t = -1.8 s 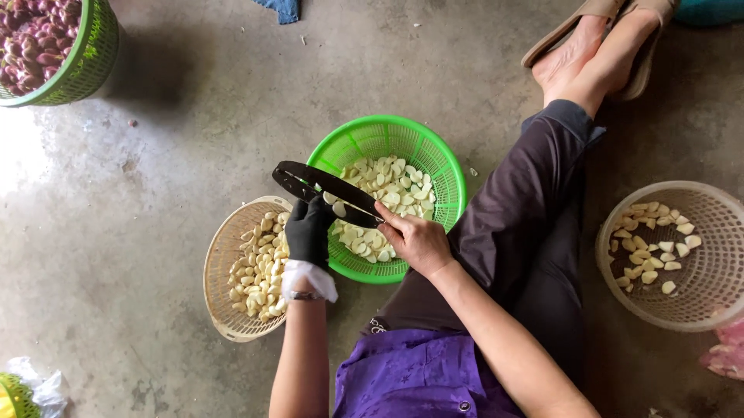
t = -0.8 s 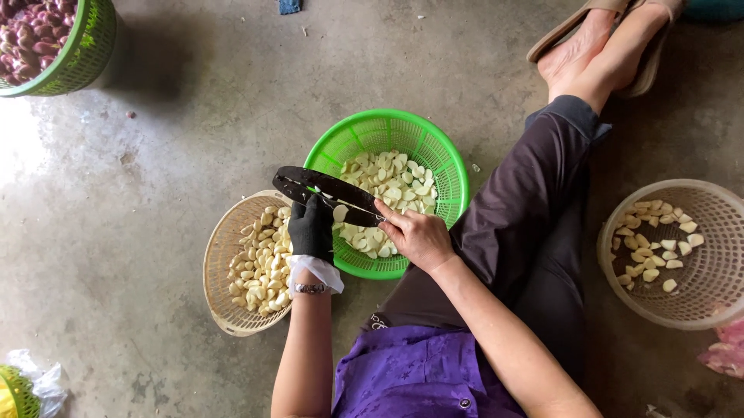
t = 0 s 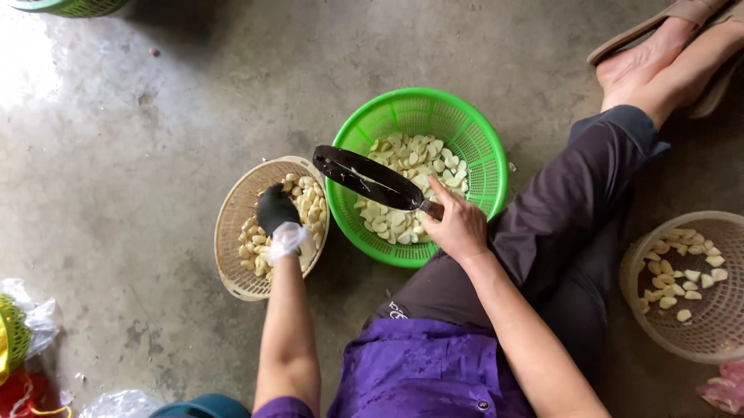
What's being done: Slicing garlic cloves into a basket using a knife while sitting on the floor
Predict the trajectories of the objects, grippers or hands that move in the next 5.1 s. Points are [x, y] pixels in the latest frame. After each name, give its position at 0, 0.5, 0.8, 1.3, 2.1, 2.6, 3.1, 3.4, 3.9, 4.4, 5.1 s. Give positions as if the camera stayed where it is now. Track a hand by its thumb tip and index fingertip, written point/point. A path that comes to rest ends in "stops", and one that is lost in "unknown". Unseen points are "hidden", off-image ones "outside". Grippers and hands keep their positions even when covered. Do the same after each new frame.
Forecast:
black slotted slicing knife: [372, 180] [388, 148] [381, 155] [379, 154] [365, 167] [373, 158] [365, 173] [365, 169] [387, 151] [362, 177] [366, 169]
peeled garlic clove: hidden hidden hidden [288, 182] [353, 167] [353, 154] [339, 163] [341, 162] hidden hidden hidden
peeled garlic clove: hidden hidden hidden hidden hidden hidden hidden hidden hidden [311, 197] [351, 173]
left hand: [294, 192]/[292, 186] [296, 191]/[286, 185] [290, 194]/[285, 188] [298, 190]/[292, 184] [355, 174]/[358, 174] [361, 181]/[358, 180] [327, 165]/[333, 162] [339, 165]/[343, 172] [293, 219]/[292, 216] [316, 207]/[311, 200] [340, 242]/[330, 240]
right hand: [426, 216]/[427, 178] [425, 202]/[431, 178] [420, 201]/[421, 178] [420, 202]/[421, 180] [417, 210]/[414, 184] [418, 206]/[416, 176] [412, 212]/[410, 181] [411, 208]/[410, 179] [424, 199]/[435, 176] [410, 215]/[408, 192] [417, 213]/[413, 186]

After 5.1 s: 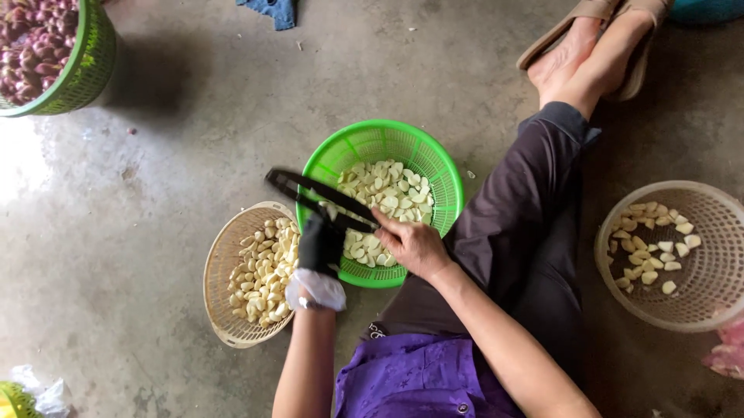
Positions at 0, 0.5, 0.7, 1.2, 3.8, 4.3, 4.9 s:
left hand: [322, 271]/[313, 271] [318, 202]/[317, 202] [322, 202]/[322, 204] [313, 204]/[311, 211] [311, 206]/[308, 201] [305, 202]/[304, 198] [344, 208]/[342, 206]
right hand: [380, 232]/[373, 208] [378, 231]/[373, 204] [378, 231]/[372, 205] [377, 235]/[370, 209] [379, 232]/[374, 205] [379, 234]/[373, 207] [382, 226]/[387, 191]

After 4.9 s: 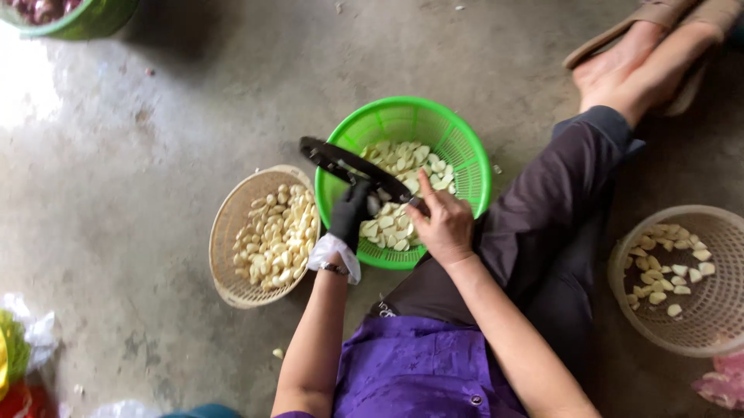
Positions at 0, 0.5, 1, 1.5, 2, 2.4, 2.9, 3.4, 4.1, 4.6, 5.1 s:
peeled garlic clove: hidden hidden hidden hidden hidden hidden hidden [326, 169] [338, 164] [348, 164] [336, 163]
left hand: [365, 185]/[361, 182] [286, 221]/[289, 219] [289, 240]/[284, 238] [286, 233]/[283, 226] [280, 217]/[281, 212] [304, 213]/[297, 206] [310, 215]/[303, 205] [323, 187]/[322, 181] [339, 175]/[337, 171] [350, 173]/[349, 171] [328, 168]/[329, 165]
right hand: [406, 208]/[419, 172] [407, 207]/[418, 180] [407, 203]/[416, 186] [405, 214]/[403, 191] [403, 209]/[403, 186] [401, 212]/[401, 190] [403, 212]/[401, 186] [398, 214]/[392, 191] [404, 207]/[398, 185] stops

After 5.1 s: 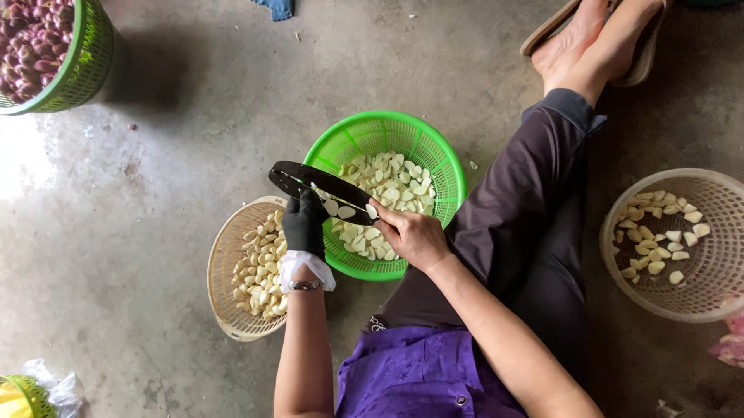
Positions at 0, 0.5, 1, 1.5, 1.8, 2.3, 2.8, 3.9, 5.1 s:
black slotted slicing knife: [327, 194] [329, 197] [328, 195] [330, 193] [332, 197] [345, 178] [322, 202] [329, 197] [340, 184]
peeled garlic clove: hidden hidden hidden hidden hidden hidden [304, 226] [321, 197] hidden
left hand: [307, 195]/[308, 191] [307, 195]/[305, 193] [301, 192]/[291, 184] [346, 198]/[347, 195] [363, 205]/[356, 197] [291, 243]/[289, 243] [297, 231]/[294, 223] [319, 204]/[317, 201] [300, 233]/[295, 237]
right hand: [377, 222]/[368, 200] [379, 225]/[370, 203] [380, 225]/[369, 202] [385, 218]/[388, 182] [387, 222]/[384, 197] [389, 221]/[396, 202] [371, 229]/[369, 210] [378, 227]/[375, 200] [385, 223]/[390, 198]

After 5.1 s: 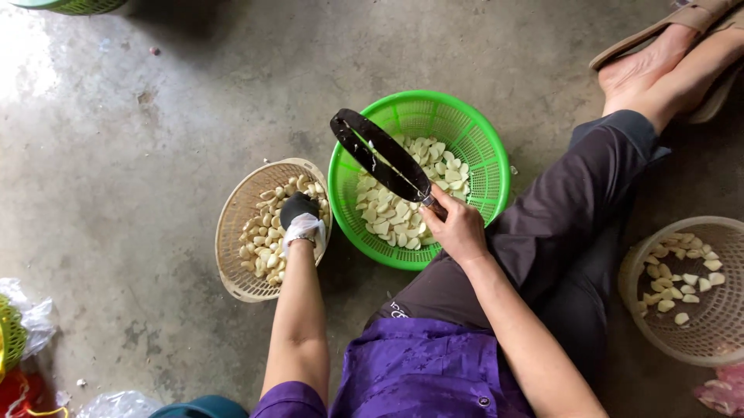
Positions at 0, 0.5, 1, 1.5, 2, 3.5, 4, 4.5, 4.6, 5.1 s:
black slotted slicing knife: [384, 158] [358, 178] [372, 163] [373, 169] [371, 167] [360, 179] [369, 169] [369, 171] [368, 175] [373, 166]
peeled garlic clove: hidden [341, 174] [355, 160] [351, 158] hidden hidden hidden hidden hidden hidden
peeled garlic clove: hidden hidden hidden hidden hidden [341, 177] [354, 170] [354, 174] [354, 175] [361, 172]
left hand: [316, 200]/[309, 203] [340, 180]/[337, 177] [352, 175]/[349, 172] [351, 165]/[348, 163] [374, 180]/[368, 174] [335, 185]/[334, 182] [365, 183]/[353, 185] [352, 179]/[351, 178] [353, 179]/[352, 178] [371, 183]/[368, 182]
right hand: [422, 208]/[431, 184] [409, 218]/[406, 195] [417, 210]/[419, 180] [418, 211]/[417, 181] [418, 208]/[423, 179] [414, 217]/[410, 189] [418, 211]/[415, 184] [418, 211]/[416, 183] [417, 212]/[415, 184] [423, 207]/[420, 180]

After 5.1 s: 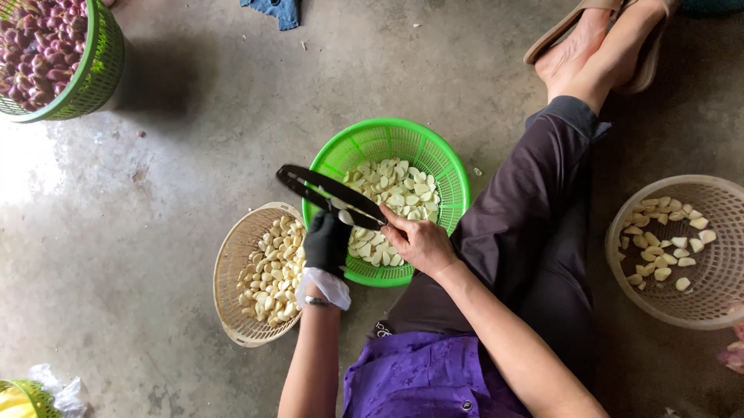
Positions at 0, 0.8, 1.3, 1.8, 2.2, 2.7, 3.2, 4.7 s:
left hand: [344, 213]/[342, 213] [322, 202]/[315, 199] [318, 204]/[315, 201] [352, 207]/[355, 201] [296, 250]/[292, 243] [306, 254]/[300, 245] [296, 253]/[295, 248] [321, 210]/[319, 208]

